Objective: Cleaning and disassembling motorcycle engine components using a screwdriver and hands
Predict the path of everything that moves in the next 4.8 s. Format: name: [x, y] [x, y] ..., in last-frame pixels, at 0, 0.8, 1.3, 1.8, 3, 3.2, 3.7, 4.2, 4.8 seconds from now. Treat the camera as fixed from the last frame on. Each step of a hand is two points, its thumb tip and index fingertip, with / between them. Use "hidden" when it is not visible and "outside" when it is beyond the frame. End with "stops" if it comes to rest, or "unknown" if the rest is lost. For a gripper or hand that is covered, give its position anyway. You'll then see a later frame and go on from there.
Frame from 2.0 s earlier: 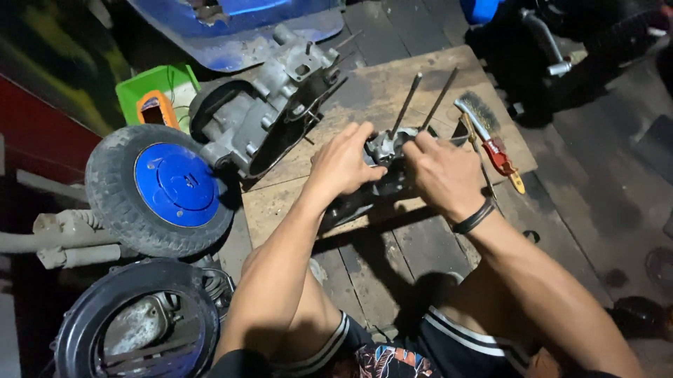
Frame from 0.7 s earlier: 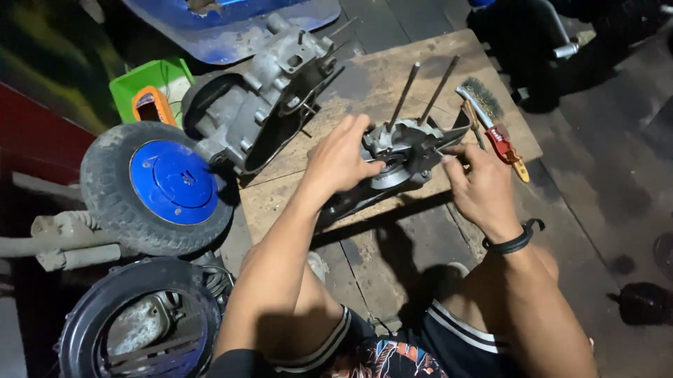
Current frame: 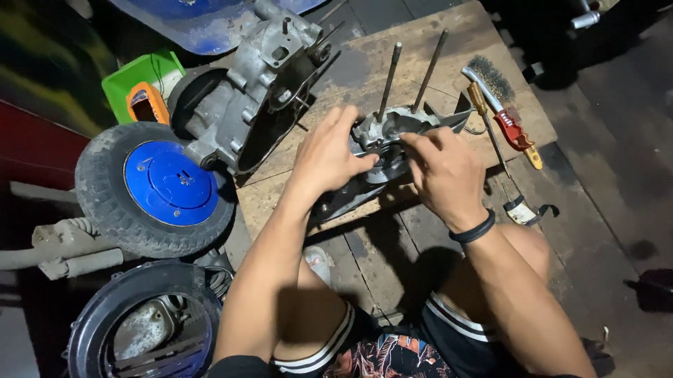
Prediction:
right hand: [411, 150]/[404, 139] [423, 141]/[413, 134] [427, 147]/[420, 143] [425, 145]/[409, 139] [418, 145]/[410, 135] [415, 149]/[408, 140] [416, 152]/[411, 137] [423, 162]/[413, 138] [423, 148]/[415, 140]

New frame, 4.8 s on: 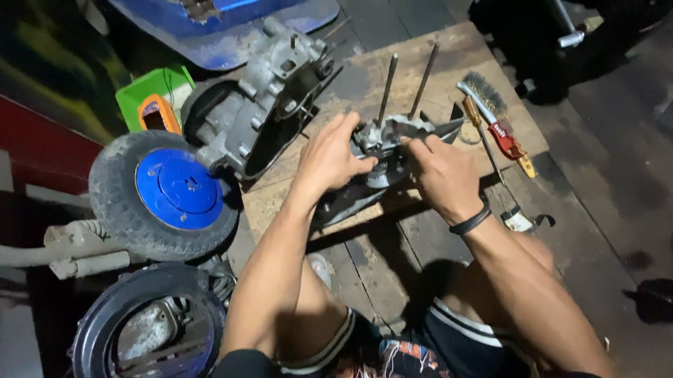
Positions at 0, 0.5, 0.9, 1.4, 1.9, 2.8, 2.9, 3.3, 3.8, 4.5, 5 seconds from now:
small metal-handled wire brush: [403, 144] [404, 141] [404, 139] [401, 141] [399, 146] [420, 150] [417, 154] [412, 151] [410, 148] [425, 120] [474, 127]
right hand: [417, 154]/[410, 147] [418, 161]/[410, 142] [416, 171]/[410, 143] [415, 167]/[407, 149] [405, 163]/[409, 161] [427, 159]/[431, 161] [428, 164]/[438, 168] [420, 163]/[428, 167] [415, 158]/[422, 155] [431, 133]/[440, 136] [474, 138]/[478, 126]

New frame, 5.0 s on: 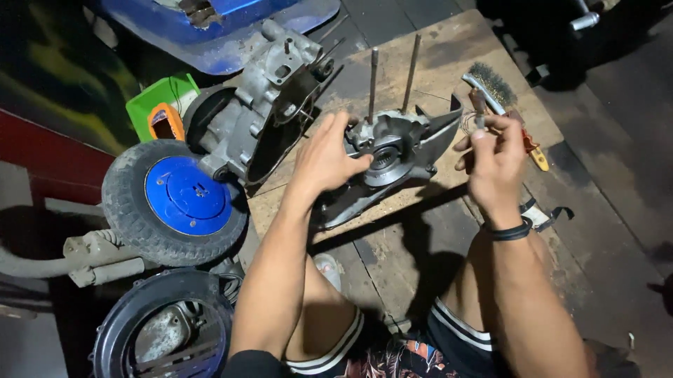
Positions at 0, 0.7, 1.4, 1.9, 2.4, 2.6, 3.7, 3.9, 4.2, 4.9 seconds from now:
silver crankcase half with two long studs: [380, 171] [379, 170] [370, 165] [369, 166] [368, 164] [366, 165] [367, 162] [369, 163] [374, 156] [373, 165]
small metal-handled wire brush: [480, 122] [462, 134] [395, 149] [382, 162] [386, 153] [378, 162] [391, 163] [397, 160] [436, 149] [455, 167]
left hand: [367, 160]/[352, 128] [370, 131]/[353, 120] [371, 123]/[354, 109] [369, 122]/[352, 110] [368, 122]/[350, 110] [368, 123]/[349, 111] [369, 121]/[350, 110] [370, 120]/[352, 109] [369, 118]/[350, 102] [357, 129]/[342, 103]
right hand: [479, 133]/[483, 120] [464, 144]/[464, 134] [399, 160]/[405, 153] [386, 168]/[389, 162] [391, 158]/[398, 161] [385, 167]/[395, 174] [406, 171]/[401, 171] [409, 167]/[404, 171] [445, 158]/[449, 149] [447, 175]/[447, 156]

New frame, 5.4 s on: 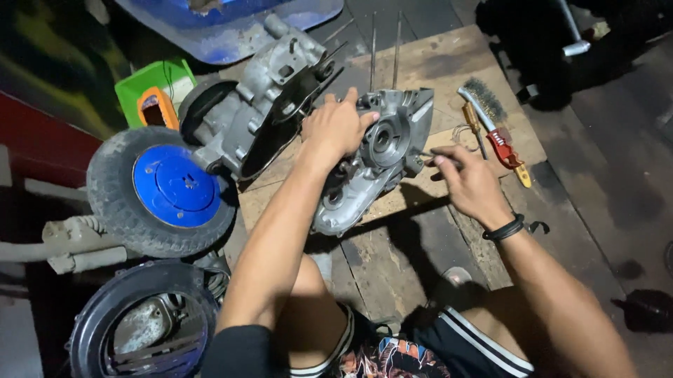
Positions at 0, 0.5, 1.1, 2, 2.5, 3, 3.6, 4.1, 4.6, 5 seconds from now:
small metal-handled wire brush: [432, 155] [412, 139] [406, 129] [409, 128] [406, 138] [409, 129] [408, 135] [407, 130] [408, 141] [398, 149]
left hand: [372, 113]/[350, 92] [361, 110]/[334, 99] [362, 114]/[337, 105] [367, 112]/[344, 99] stops
right hand: [435, 160]/[431, 150] [419, 143]/[416, 137] [411, 137]/[418, 135] [417, 131]/[418, 134] [415, 134]/[423, 151] [425, 130]/[418, 132] [422, 133]/[419, 142] [419, 136]/[419, 139] [412, 150]/[420, 150] [401, 158]/[410, 158]

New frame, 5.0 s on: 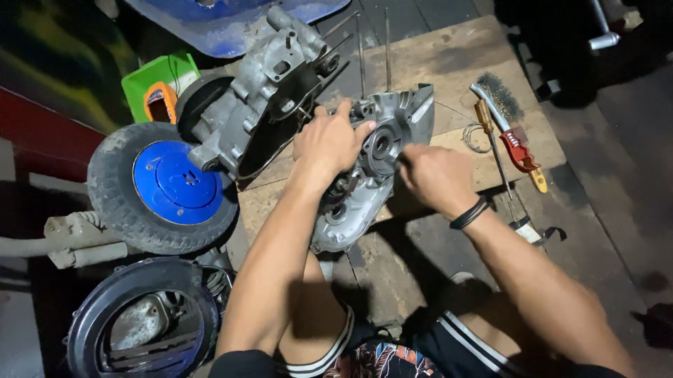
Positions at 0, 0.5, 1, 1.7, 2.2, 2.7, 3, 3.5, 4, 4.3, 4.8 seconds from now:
silver crankcase half with two long studs: [371, 167] [369, 166] [371, 167] [372, 166] [374, 165] [373, 167] [373, 167] [373, 167] [386, 163] [387, 159] [394, 162]
small metal-handled wire brush: [400, 158] [394, 151] [390, 141] [412, 138] [411, 149] [407, 143] [397, 155] [401, 152] [422, 156] [456, 124] [461, 119]
left hand: [369, 122]/[345, 103] [370, 123]/[346, 105] [370, 124]/[347, 105] [371, 121]/[349, 102] [374, 121]/[351, 101] [372, 122]/[350, 101] [371, 121]/[349, 102] [372, 121]/[350, 101] [383, 123]/[359, 100] [385, 129]/[361, 100] [390, 135]/[368, 104]
right hand: [403, 168]/[413, 168] [399, 158]/[402, 154] [398, 160]/[400, 156] [417, 148]/[422, 145] [414, 150]/[424, 156] [412, 155]/[420, 157] [414, 154]/[415, 160] [416, 150]/[417, 157] [429, 158]/[440, 148] [447, 127]/[460, 114] [462, 124]/[474, 117]

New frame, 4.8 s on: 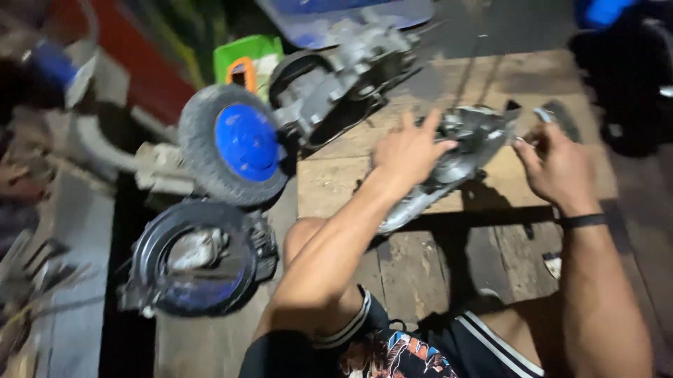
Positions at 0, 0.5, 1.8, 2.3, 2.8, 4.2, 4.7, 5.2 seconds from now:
silver crankcase half with two long studs: [450, 168] [449, 171] [450, 160] [371, 162] [394, 158] [429, 186] stops
small metal-handled wire brush: [522, 142] [563, 150] hidden hidden hidden [520, 155] stops
left hand: [452, 141]/[436, 109] [456, 145]/[444, 107] [433, 151]/[410, 109] [365, 150]/[330, 111] [388, 137]/[355, 94] [442, 144]/[421, 124] [442, 139]/[420, 127] [438, 142]/[410, 144]
right hand: [522, 147]/[535, 142] [573, 167]/[587, 165] unknown

